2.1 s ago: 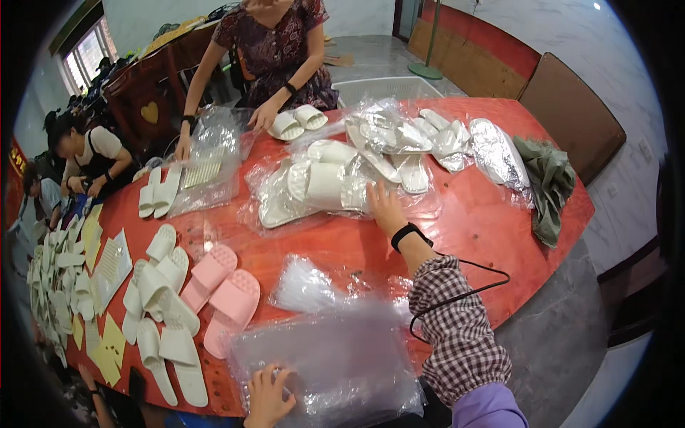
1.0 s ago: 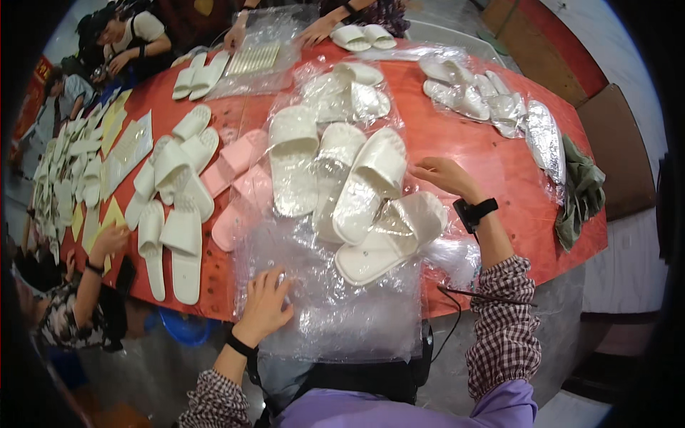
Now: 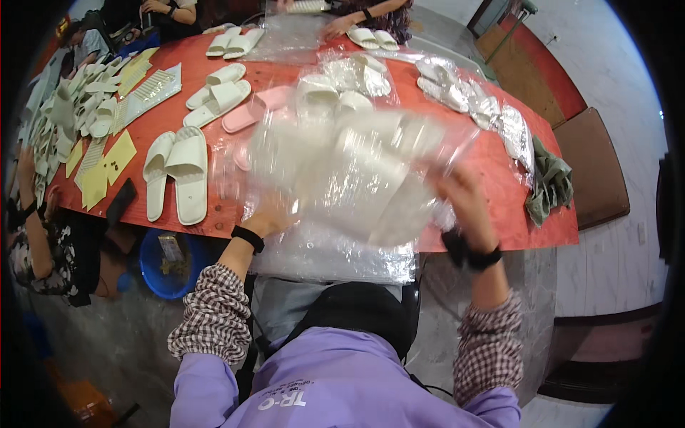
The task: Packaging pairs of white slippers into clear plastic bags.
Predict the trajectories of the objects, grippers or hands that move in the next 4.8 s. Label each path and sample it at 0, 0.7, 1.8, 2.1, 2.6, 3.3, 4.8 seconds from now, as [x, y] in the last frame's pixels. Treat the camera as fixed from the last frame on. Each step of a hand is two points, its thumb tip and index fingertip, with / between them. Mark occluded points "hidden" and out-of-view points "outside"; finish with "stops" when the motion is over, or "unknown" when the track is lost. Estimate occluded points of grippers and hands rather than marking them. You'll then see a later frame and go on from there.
pair of white slippers: [348, 171] [316, 207] [335, 201] [331, 204] [330, 206] [327, 206] [185, 141]
clear plastic bag: [353, 173] [318, 208] [334, 204] [333, 208] [332, 209] [329, 210] [325, 208]
left hand: [290, 224]/[297, 192] [280, 227]/[282, 198] [268, 195]/[265, 176] [266, 199]/[275, 188] [273, 204]/[272, 190] [317, 246]/[328, 232] [338, 246]/[348, 213]
right hand: [434, 181]/[423, 169] [382, 183]/[386, 189] [409, 215]/[417, 187] [407, 234]/[407, 214] [407, 254]/[404, 225] [365, 241]/[373, 210] [417, 169]/[407, 159]

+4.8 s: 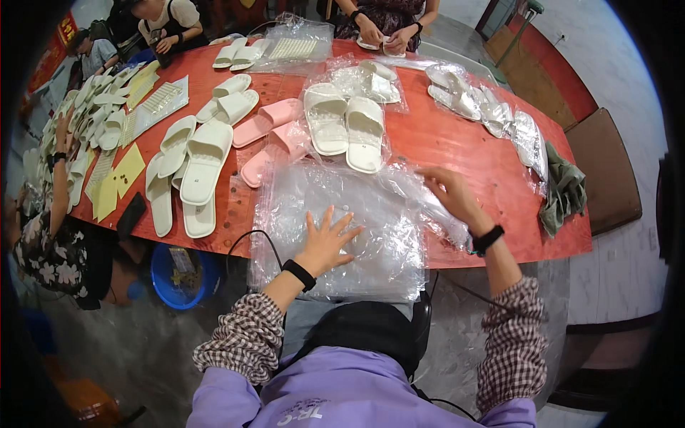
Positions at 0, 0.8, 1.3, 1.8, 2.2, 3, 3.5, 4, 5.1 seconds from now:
pair of white slippers: [345, 126] [341, 102] [363, 118] [307, 255] [319, 272] [324, 264] [365, 223] [359, 213] [354, 222]
clear plastic bag: [345, 128] [342, 101] [356, 112] [294, 263] [317, 280] [321, 272] [364, 229] [356, 220] [341, 237]
left hand: [350, 260]/[361, 227] [358, 259]/[355, 215] [356, 255]/[353, 212] unknown
right hand: [429, 183]/[420, 172] [393, 101]/[392, 104] [487, 47]/[472, 34] [330, 343]/[319, 333] [408, 254]/[400, 248] [380, 229]/[371, 232] [417, 206]/[414, 197] [413, 198]/[411, 189] [404, 252]/[415, 220]

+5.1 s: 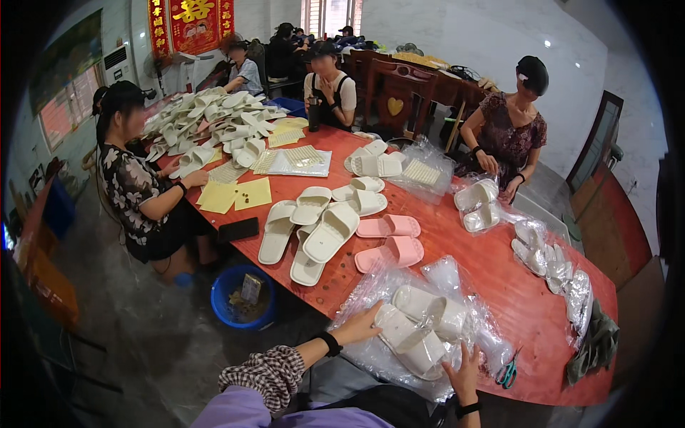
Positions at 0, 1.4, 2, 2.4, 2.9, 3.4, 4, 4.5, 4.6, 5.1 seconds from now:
pair of white slippers: [421, 328] [417, 323] [423, 321] [421, 321] [346, 288] [433, 294] [393, 319] [383, 288] [418, 293] [408, 321]
clear plastic bag: [417, 331] [413, 325] [407, 322] [407, 322] [400, 324] [402, 334] stops
left hand: [381, 331]/[381, 301] [381, 322]/[381, 327] [395, 336]/[415, 330] [414, 337]/[419, 336] [343, 298]/[353, 295] [414, 348]/[432, 324] [396, 329]/[394, 323] [381, 307]/[374, 302] [407, 319]/[400, 311] [405, 342]/[413, 324]
right hand: [445, 367]/[466, 344] [446, 354]/[462, 335] [442, 341]/[461, 322] [443, 346]/[462, 326] [430, 354]/[453, 330] stops

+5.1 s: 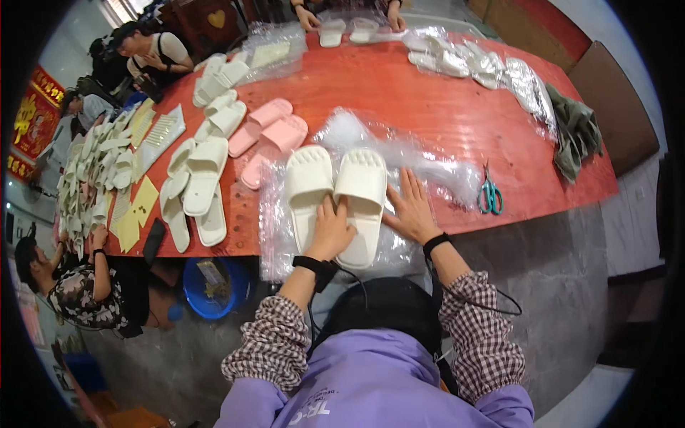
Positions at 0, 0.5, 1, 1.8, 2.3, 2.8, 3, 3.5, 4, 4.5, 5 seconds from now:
left hand: [349, 226]/[345, 202] [330, 261]/[333, 229] [332, 259]/[337, 233] [329, 262]/[342, 230] [332, 262]/[346, 231] [346, 258]/[356, 228] [339, 255]/[346, 228] [378, 284]/[389, 263] [320, 273]/[319, 268] [322, 249]/[316, 249] [327, 215]/[320, 216]
right hand: [383, 212]/[389, 182] [396, 205]/[395, 176] [390, 191]/[385, 153] [490, 215]/[487, 209] [477, 208]/[479, 207] [594, 250]/[594, 239] [627, 243]/[627, 231] [415, 307]/[418, 299] [432, 208]/[433, 201] [361, 219]/[365, 193] [373, 177]/[370, 172]

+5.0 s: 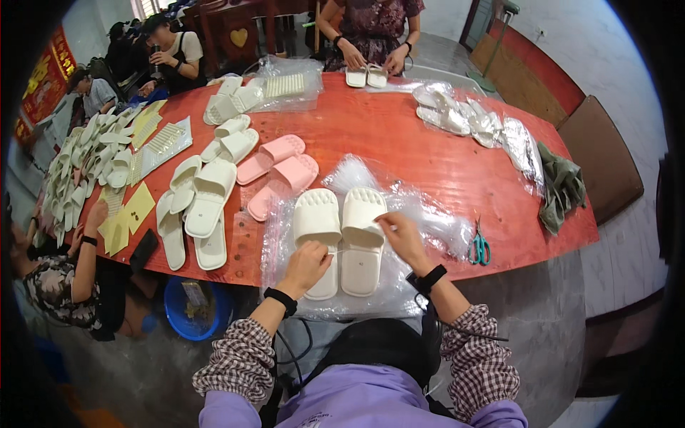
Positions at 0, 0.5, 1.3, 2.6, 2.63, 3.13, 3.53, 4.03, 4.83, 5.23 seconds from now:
thin clear plastic tie: hidden hidden hidden [326, 185] [329, 183] [339, 188] [345, 203] [355, 211] [348, 209] [346, 213]
left hand: [330, 258]/[323, 258] [340, 255]/[335, 253] [345, 248]/[339, 247] [352, 257]/[341, 254] [353, 257]/[341, 255] [345, 265]/[341, 253] [345, 212]/[347, 201] [350, 212]/[352, 210] [340, 216]/[342, 215] [340, 217]/[342, 216]
right hand: [379, 228]/[375, 223] [389, 200]/[389, 197] [382, 183]/[380, 186] [320, 194]/[330, 185] [320, 193]/[331, 182] [341, 188]/[344, 187] [348, 204]/[350, 207] [365, 213]/[364, 206] [358, 214]/[360, 207] [357, 214]/[359, 210]

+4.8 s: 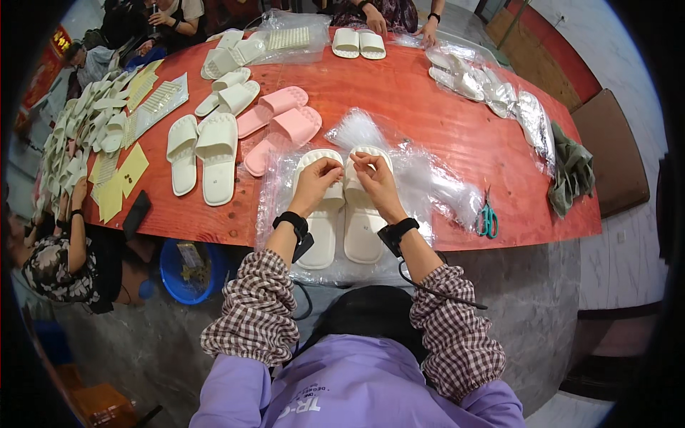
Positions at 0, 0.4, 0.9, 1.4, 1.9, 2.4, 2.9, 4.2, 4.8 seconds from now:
pair of white slippers: [342, 208] [342, 208] [342, 208] [342, 208] [342, 208] [342, 208] [320, 186] [241, 136] [241, 136]
thin clear plastic tie: [348, 163] [345, 167] [346, 173] [344, 173] [346, 171] [339, 170] [279, 118] hidden hidden
left hand: [339, 170]/[342, 169] [339, 171]/[342, 170] [340, 175]/[342, 172] [341, 175]/[341, 174] [343, 172]/[340, 171] [339, 175]/[337, 169] [276, 109]/[278, 116] [369, 236]/[375, 211] [372, 244]/[374, 219]
right hand: [358, 169]/[361, 161] [358, 168]/[360, 164] [350, 174]/[355, 172] [346, 175]/[352, 172] [355, 174]/[355, 172] [370, 189]/[370, 170] [393, 215]/[404, 192] [516, 175]/[520, 171] [541, 135]/[540, 134]

